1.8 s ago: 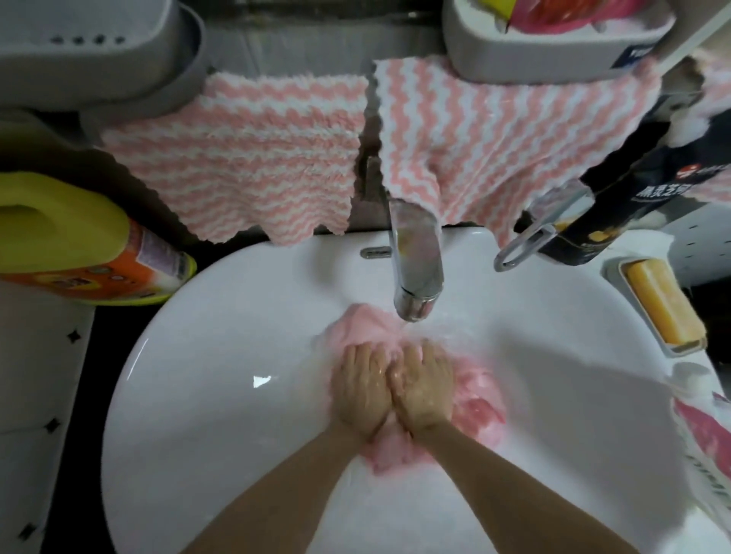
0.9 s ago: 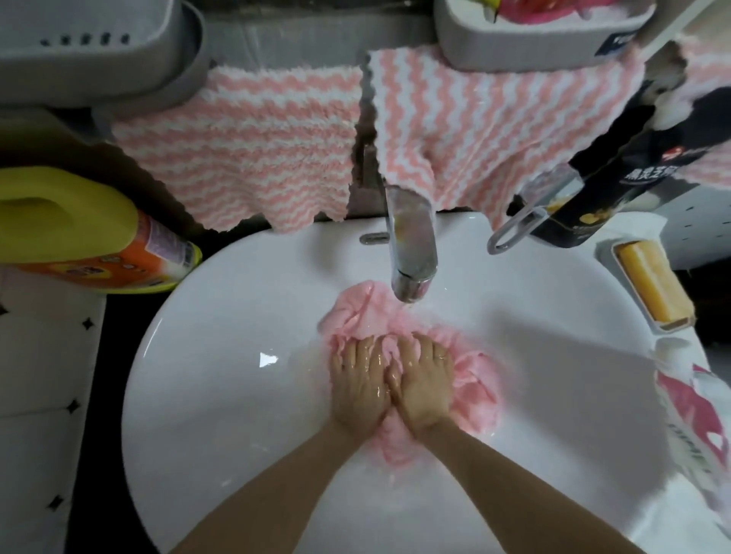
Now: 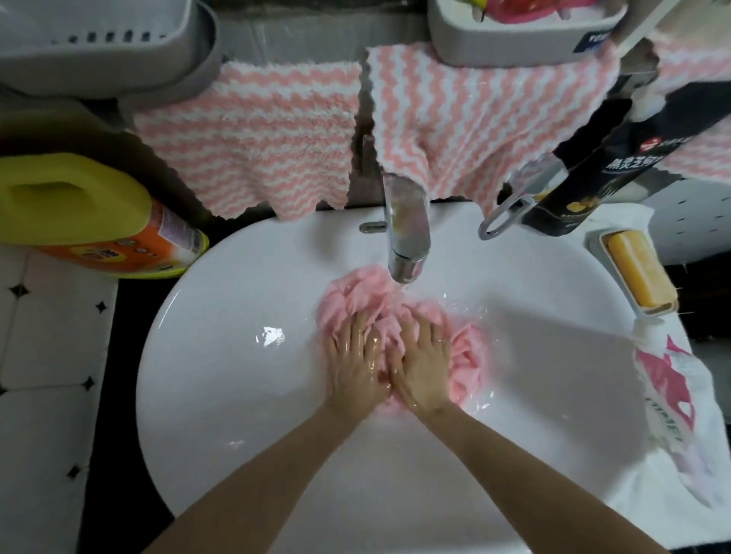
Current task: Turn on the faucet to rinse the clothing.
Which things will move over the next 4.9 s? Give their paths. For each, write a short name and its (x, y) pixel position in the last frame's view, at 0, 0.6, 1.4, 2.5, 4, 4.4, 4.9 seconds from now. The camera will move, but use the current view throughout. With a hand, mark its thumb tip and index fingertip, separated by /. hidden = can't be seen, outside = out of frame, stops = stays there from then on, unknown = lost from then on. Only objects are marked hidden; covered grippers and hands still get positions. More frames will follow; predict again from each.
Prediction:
pink garment: (394, 337) (393, 341) (394, 374) (390, 392) (402, 431) (394, 370) (395, 368)
left hand: (383, 366)/(379, 330) (384, 359)/(369, 331) (373, 360)/(371, 357) (402, 414)/(383, 362) (398, 426)/(382, 369) (398, 409)/(382, 348) (389, 387)/(387, 349)
right hand: (392, 340)/(397, 321) (388, 346)/(396, 329) (420, 372)/(410, 363) (383, 387)/(387, 368) (416, 428)/(405, 359) (409, 399)/(418, 328) (401, 366)/(394, 326)

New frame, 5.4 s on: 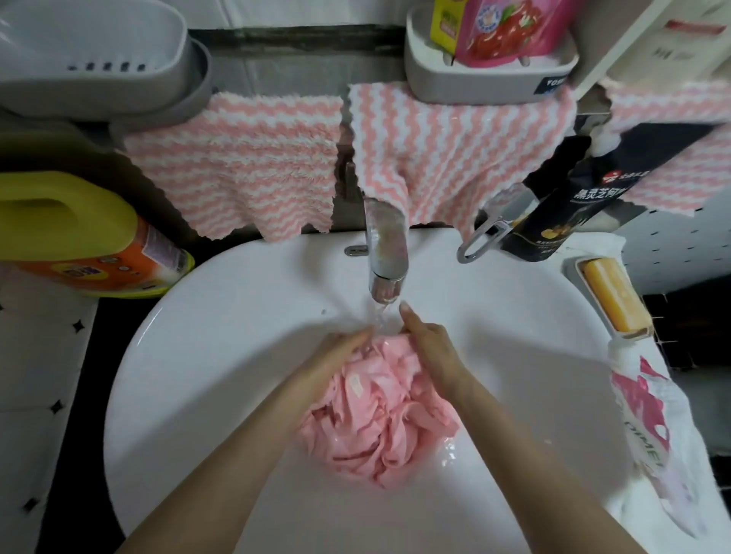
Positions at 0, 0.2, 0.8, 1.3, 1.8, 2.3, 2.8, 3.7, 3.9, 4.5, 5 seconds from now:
pink garment: (377, 409) (369, 417) (372, 408) (369, 398) (374, 383) (360, 364) (375, 369) (371, 390) (374, 405) (372, 392) (374, 395)
left hand: (375, 328)/(379, 345) (389, 439)/(366, 380) (366, 362)/(361, 367) (381, 438)/(364, 384) (370, 370)/(360, 354) (283, 344)/(271, 312) (366, 423)/(349, 370) (350, 358)/(353, 364) (337, 361)/(342, 374) (369, 399)/(360, 350) (365, 361)/(359, 346)
right hand: (398, 308)/(404, 345) (367, 396)/(372, 367) (377, 361)/(381, 371) (369, 399)/(369, 360) (374, 354)/(383, 355) (444, 319)/(431, 304) (437, 267)/(427, 251) (386, 366)/(382, 355) (396, 353)/(407, 376) (371, 386)/(379, 344) (372, 363)/(380, 349)

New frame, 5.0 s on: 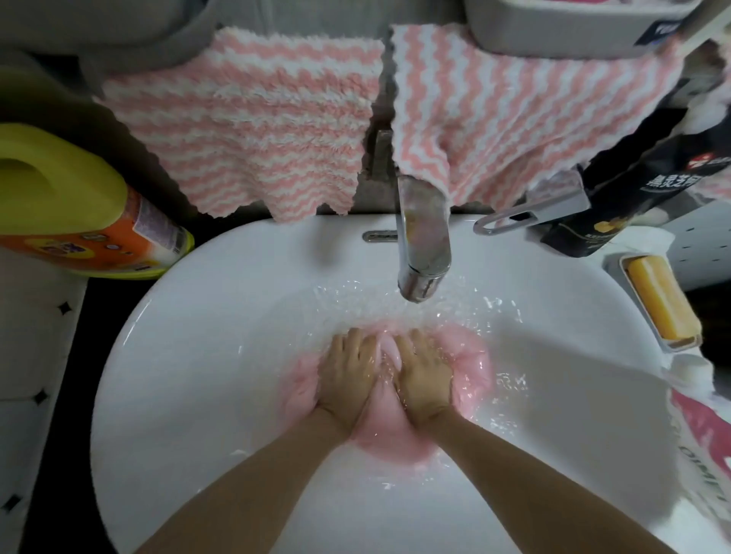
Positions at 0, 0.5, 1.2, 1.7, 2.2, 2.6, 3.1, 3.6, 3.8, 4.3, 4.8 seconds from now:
pink garment: (387, 394) (391, 406) (384, 385) (390, 387) (384, 399) (385, 382) (392, 421) (393, 428) (396, 419) (395, 387) (386, 353)
left hand: (378, 356)/(372, 340) (381, 352)/(366, 339) (388, 373)/(365, 357) (380, 332)/(360, 343) (373, 397)/(369, 371) (378, 353)/(368, 346) (356, 374)/(343, 388) (385, 407)/(387, 378) (388, 403)/(379, 370) (394, 347)/(377, 333) (337, 374)/(365, 383)
right hand: (386, 359)/(394, 344) (416, 346)/(423, 347) (403, 355)/(404, 358) (428, 329)/(428, 323) (381, 394)/(386, 369) (396, 340)/(396, 361) (432, 366)/(436, 350) (396, 396)/(401, 371) (402, 380)/(405, 380) (408, 326)/(415, 356) (422, 384)/(414, 368)

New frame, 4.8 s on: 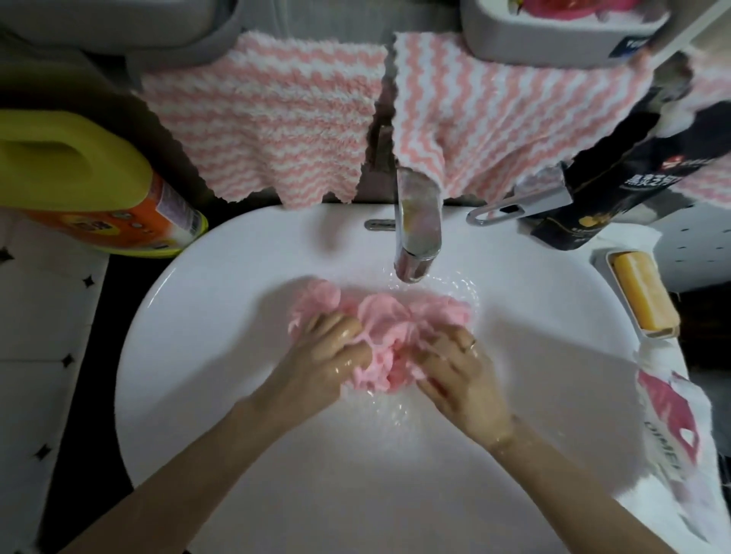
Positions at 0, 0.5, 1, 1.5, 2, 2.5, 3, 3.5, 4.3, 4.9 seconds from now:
pink garment: (383, 331) (384, 348) (383, 386) (384, 385) (385, 377) (386, 375) (381, 373) (383, 377) (386, 386) (390, 366)
left hand: (337, 349)/(362, 356) (369, 397)/(375, 383) (372, 310)/(378, 317) (381, 393)/(375, 344) (370, 355)/(372, 353) (347, 297)/(358, 300) (369, 374)/(351, 334) (360, 342)/(366, 326) (375, 392)/(352, 343) (372, 327)/(364, 326)
right hand: (414, 361)/(408, 346) (406, 389)/(400, 380) (390, 309)/(395, 331) (379, 385)/(381, 350) (388, 351)/(390, 347) (413, 343)/(409, 322) (361, 378)/(371, 337) (371, 326)/(383, 336) (371, 382)/(381, 347) (389, 309)/(389, 335)

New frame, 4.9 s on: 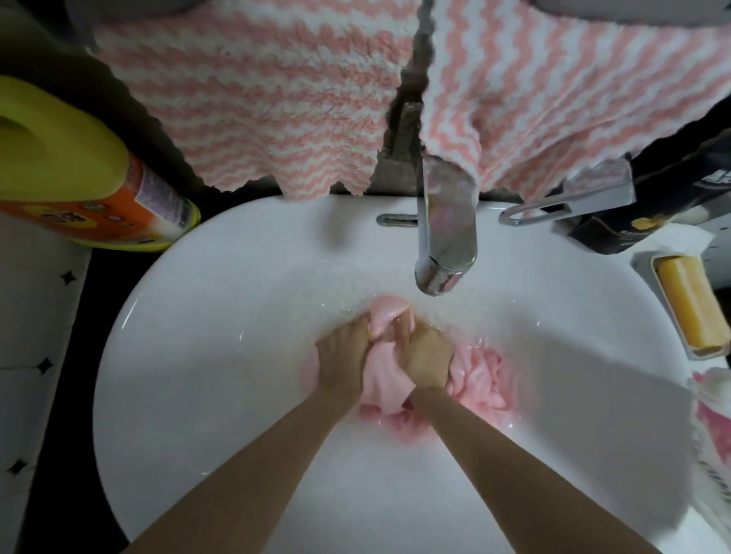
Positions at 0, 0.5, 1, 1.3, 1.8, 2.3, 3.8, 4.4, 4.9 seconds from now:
pink garment: (400, 375) (403, 412) (401, 399) (406, 387) (397, 409) (386, 407) (370, 402) (382, 390) (383, 382)
left hand: (381, 331)/(372, 328) (398, 418)/(374, 346) (379, 372)/(367, 360) (385, 367)/(375, 342) (286, 341)/(275, 356) (373, 472)/(363, 398) (357, 340)/(353, 324) (375, 388)/(369, 358) (390, 346)/(379, 336)
right hand: (401, 312)/(400, 341) (401, 396)/(426, 367) (386, 384)/(390, 358) (388, 331)/(394, 355) (468, 374)/(493, 396) (410, 499)/(407, 356) (404, 362)/(397, 359) (379, 389)/(383, 360) (393, 313)/(391, 345)

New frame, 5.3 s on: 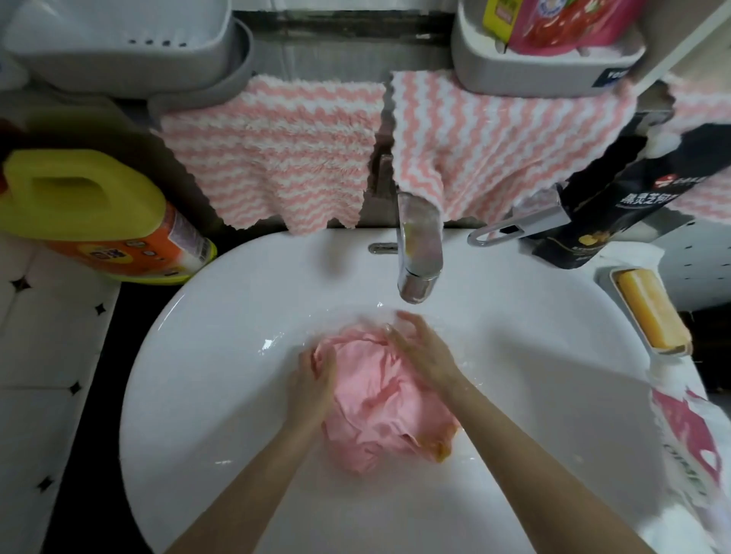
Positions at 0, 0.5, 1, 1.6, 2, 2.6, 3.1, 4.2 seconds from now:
pink garment: (379, 397) (389, 432) (390, 428) (388, 420) (392, 432) (386, 431) (383, 418) (387, 438)
left hand: (331, 343)/(324, 350) (391, 409)/(370, 356) (386, 387)/(375, 371) (391, 357)/(377, 340) (378, 363)/(368, 362) (375, 409)/(370, 391) (381, 360)/(372, 367) (371, 388)/(368, 381)
right hand: (382, 327)/(393, 319) (384, 383)/(384, 376) (395, 388)/(397, 371) (405, 342)/(400, 364) (409, 350)/(434, 400) (378, 398)/(383, 384) (391, 354)/(391, 369) (393, 374)/(395, 371)

